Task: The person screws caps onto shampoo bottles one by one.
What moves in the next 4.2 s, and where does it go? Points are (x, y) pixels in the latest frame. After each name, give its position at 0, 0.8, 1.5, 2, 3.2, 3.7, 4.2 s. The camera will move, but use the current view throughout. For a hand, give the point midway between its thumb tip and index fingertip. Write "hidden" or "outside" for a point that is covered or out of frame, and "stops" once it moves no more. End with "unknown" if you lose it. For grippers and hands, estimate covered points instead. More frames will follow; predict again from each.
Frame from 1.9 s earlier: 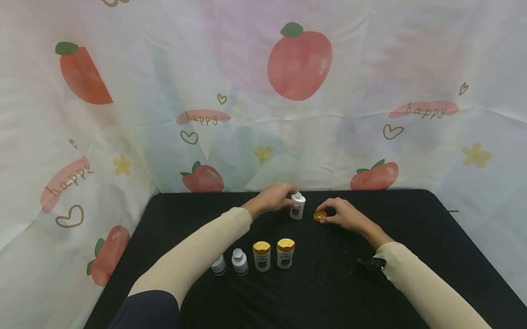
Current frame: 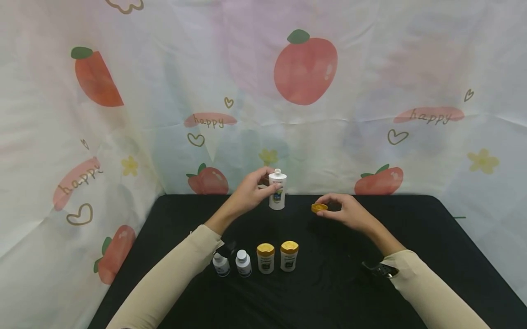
white shampoo bottle: (278, 191) (271, 195) (273, 198) (276, 200) (277, 205) stops
gold bottle cap: (319, 207) (312, 203) (309, 203) (309, 199) (304, 187) (303, 183) (300, 182)
left hand: (290, 182) (283, 183) (285, 186) (288, 196) (287, 202) (289, 202) (291, 203)
right hand: (325, 209) (319, 205) (316, 205) (316, 200) (312, 188) (312, 185) (308, 183)

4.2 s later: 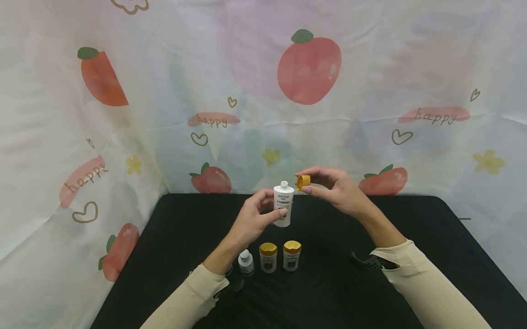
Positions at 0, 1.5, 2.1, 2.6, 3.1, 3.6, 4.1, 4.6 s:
gold bottle cap: (303, 182) (289, 184) stops
right hand: (311, 183) (298, 185) (298, 188) stops

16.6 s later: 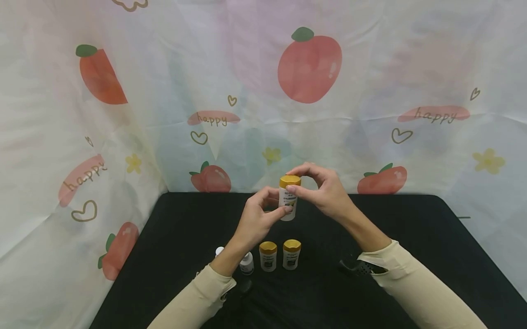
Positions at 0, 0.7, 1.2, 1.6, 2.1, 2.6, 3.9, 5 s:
white shampoo bottle: (288, 203) (288, 205) (288, 205) (289, 207) (294, 209) (300, 211) (312, 225) (315, 240)
gold bottle cap: (290, 181) (291, 184) (291, 183) (292, 184) (297, 186) (304, 189) (315, 207) (317, 221)
left hand: (298, 202) (298, 202) (298, 204) (300, 203) (304, 207) (311, 209) (321, 221) (324, 228)
right hand: (298, 183) (300, 186) (300, 185) (301, 186) (305, 189) (313, 192) (326, 209) (328, 221)

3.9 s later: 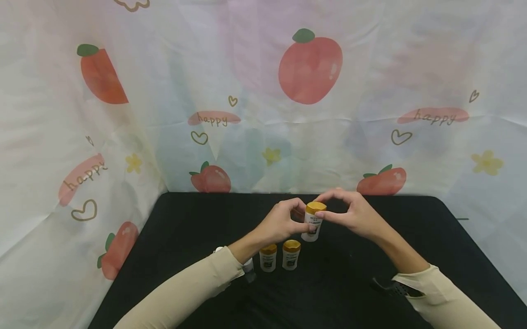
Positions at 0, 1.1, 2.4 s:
white shampoo bottle: (312, 226) (315, 240) (312, 256)
gold bottle cap: (315, 207) (317, 222) (314, 241)
left hand: (321, 222) (324, 229) (317, 242)
right hand: (326, 209) (327, 222) (324, 241)

